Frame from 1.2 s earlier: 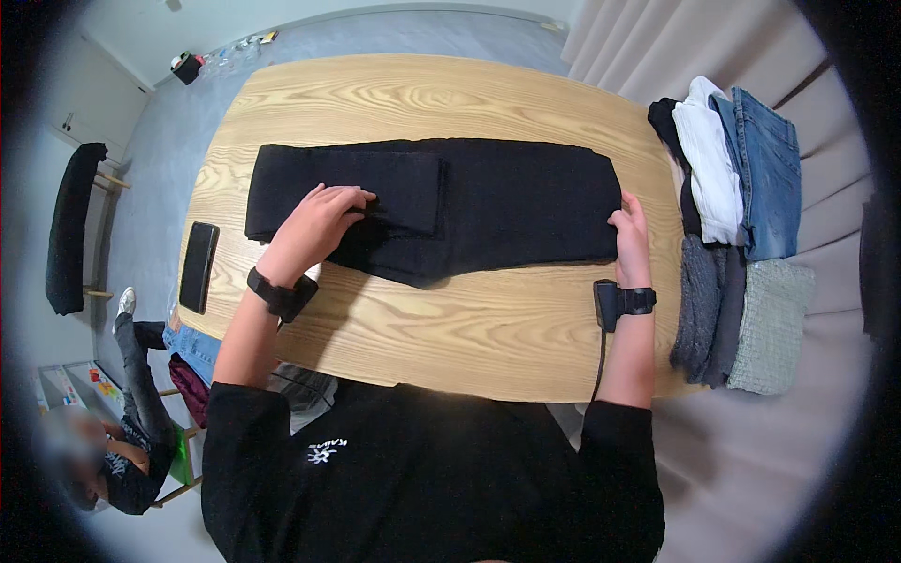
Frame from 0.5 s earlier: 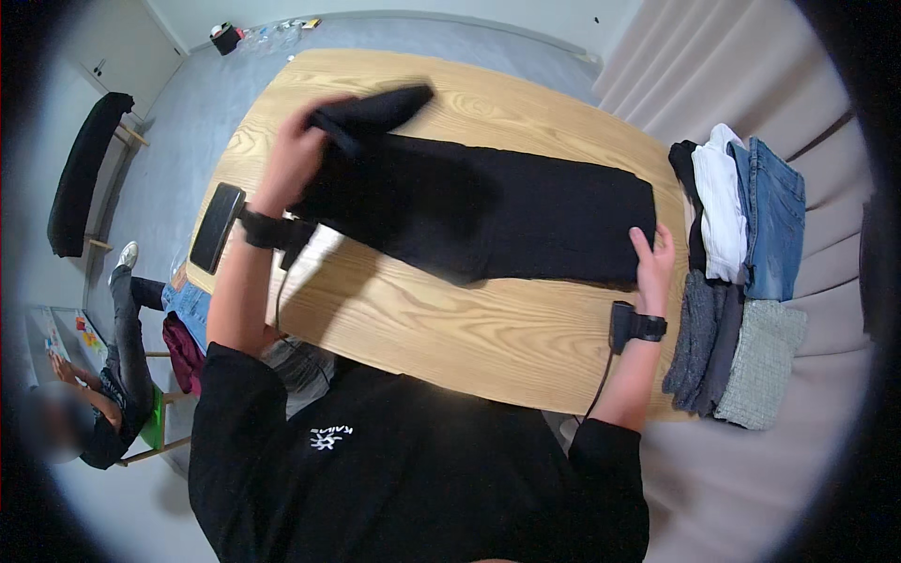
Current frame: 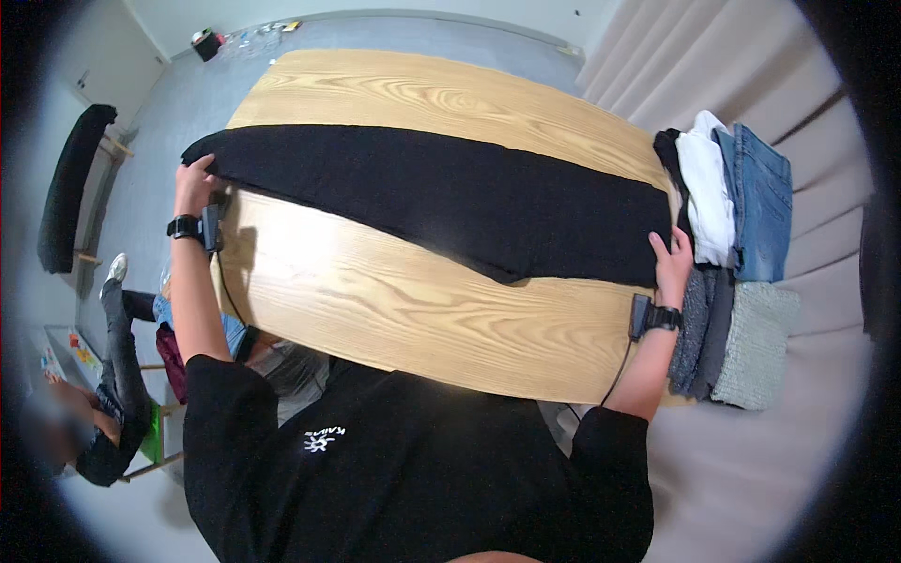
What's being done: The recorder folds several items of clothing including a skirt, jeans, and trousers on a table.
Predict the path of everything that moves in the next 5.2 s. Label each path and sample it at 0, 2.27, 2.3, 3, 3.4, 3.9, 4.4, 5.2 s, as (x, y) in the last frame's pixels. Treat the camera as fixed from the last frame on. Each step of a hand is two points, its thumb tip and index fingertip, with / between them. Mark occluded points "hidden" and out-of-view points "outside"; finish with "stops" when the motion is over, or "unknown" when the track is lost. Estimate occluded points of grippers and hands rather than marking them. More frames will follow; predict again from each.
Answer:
black trousers: (458, 200) (468, 152) (465, 152) (449, 128) (488, 227) (488, 218) (498, 212) (519, 211)
left hand: (209, 154)/(206, 157) (230, 105)/(223, 101) (231, 107)/(225, 100) (169, 145)/(167, 130) (170, 232)/(175, 236) (354, 212)/(367, 186) (398, 153)/(381, 157) (390, 109)/(373, 122)
right hand: (652, 235)/(667, 225) (668, 197)/(681, 192) (671, 198)/(682, 193) (705, 249)/(713, 240) (714, 307)/(707, 304) (584, 277)/(587, 242) (578, 273)/(577, 262) (583, 269)/(585, 241)

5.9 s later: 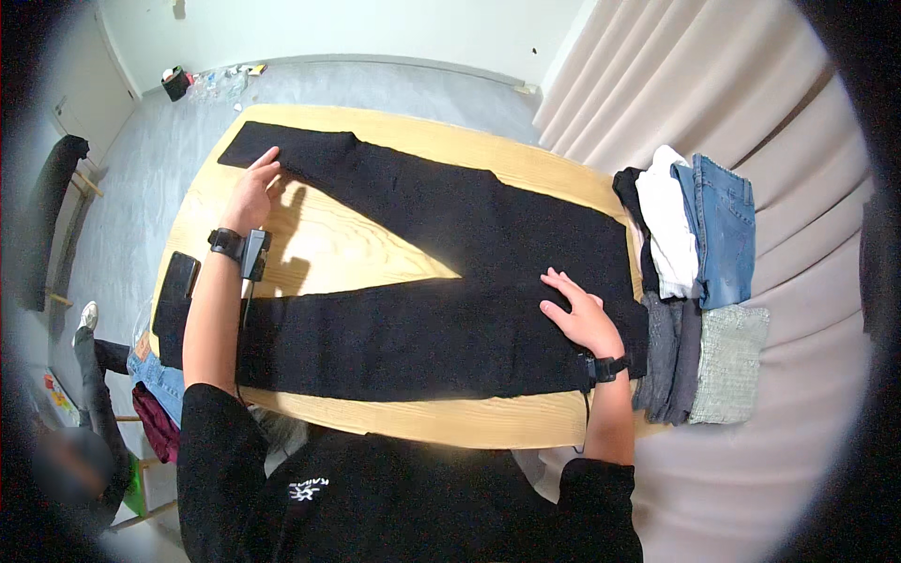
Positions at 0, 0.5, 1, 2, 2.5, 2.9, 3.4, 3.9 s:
black trousers: (476, 273) (451, 275) (450, 273) (450, 273) (450, 273) (450, 273) (460, 272) (459, 289)
left hand: (274, 165)/(277, 150) (248, 200)/(250, 189) (292, 266)/(303, 230) (410, 361)/(443, 324) (320, 334)/(335, 302) (296, 351)/(302, 312) (175, 380)/(186, 329) (121, 304)/(120, 296)
right hand: (545, 307)/(546, 279) (550, 307)/(549, 277) (547, 305)/(545, 282) (494, 251)/(508, 209) (530, 314)/(541, 267) (544, 352)/(549, 306) (597, 384)/(607, 332) (642, 370)/(638, 363)

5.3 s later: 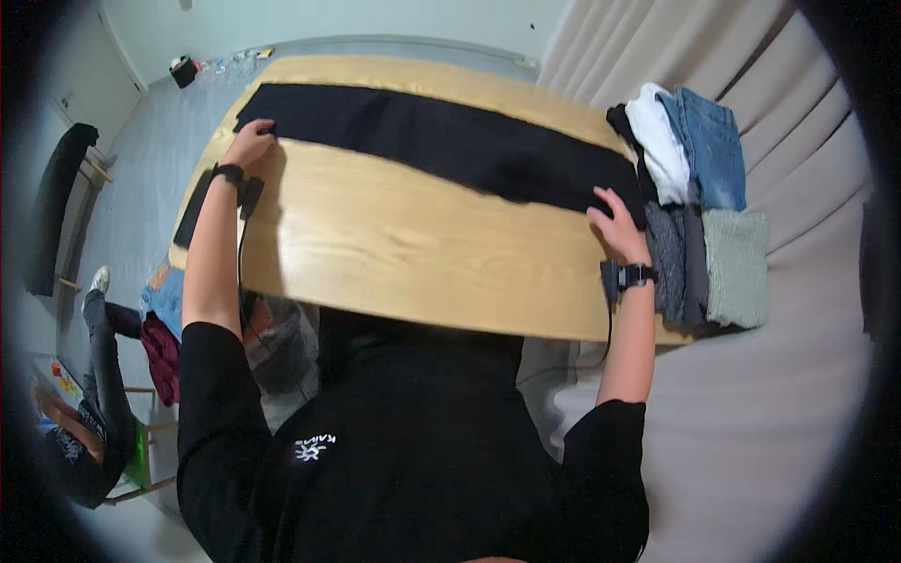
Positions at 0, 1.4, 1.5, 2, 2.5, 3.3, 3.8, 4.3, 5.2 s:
black trousers: (458, 144) (451, 147) (455, 148) (451, 165) (458, 164) (451, 144) (439, 159) (448, 171) (502, 189)
left hand: (271, 139)/(273, 124) (244, 112)/(237, 118) (244, 111)/(234, 117) (226, 32)/(235, 24) outside (257, 127)/(243, 131) (176, 124)/(182, 119) (266, 106)/(263, 87) (403, 218)/(417, 178)
right hand: (590, 214)/(596, 191) (626, 200)/(649, 203) (625, 202)/(648, 205) (622, 200)/(646, 199) (624, 201)/(647, 201) (622, 200)/(648, 195) (607, 209)/(613, 198) (597, 234)/(596, 227) (668, 200)/(682, 197)

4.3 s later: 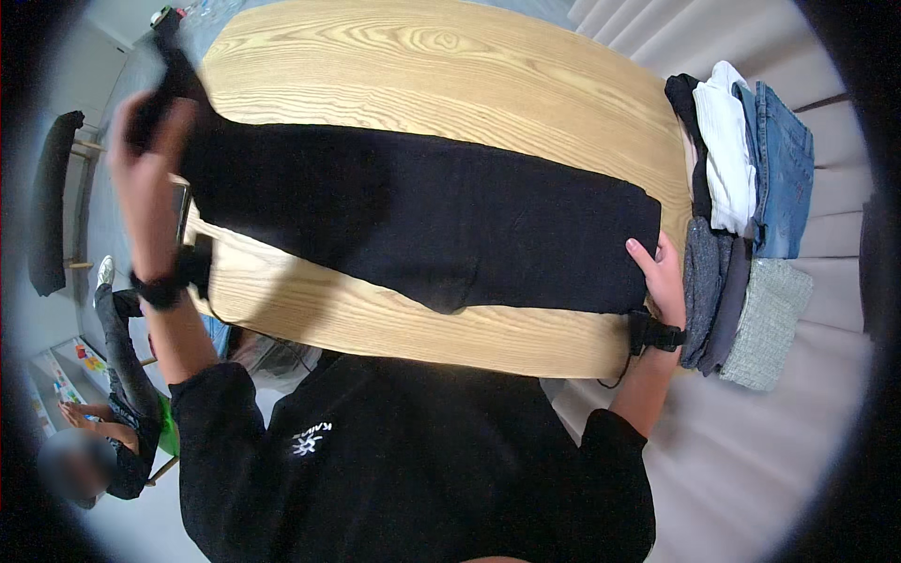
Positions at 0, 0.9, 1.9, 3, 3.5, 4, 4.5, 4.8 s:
black trousers: (429, 218) (520, 205) (437, 186) (793, 161) stops
left hand: (182, 134)/(172, 110) (385, 233)/(400, 177) (339, 194)/(339, 165) (370, 218)/(382, 202) (405, 160)/(413, 126) (359, 128)/(368, 102) (361, 124)/(373, 101) (362, 119)/(375, 96)
right hand: (629, 239)/(630, 224) (722, 224)/(738, 219) (521, 218)/(528, 186) (763, 198)/(777, 201) (280, 381)/(296, 373) (240, 393)/(242, 398) (267, 397)/(284, 401) (257, 375)/(268, 388)

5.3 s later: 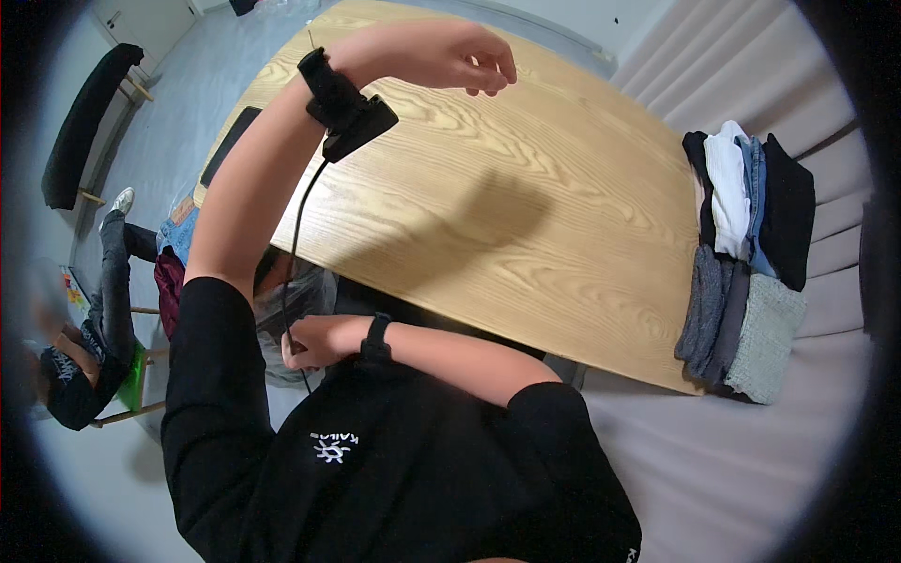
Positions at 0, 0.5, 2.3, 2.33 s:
left hand: (503, 84)/(504, 80) (530, 56)/(529, 61) (347, 374)/(346, 358) (342, 377)/(339, 361)
right hand: (283, 352)/(295, 359) (207, 330)/(197, 327) (362, 337)/(355, 331) (361, 342)/(355, 334)

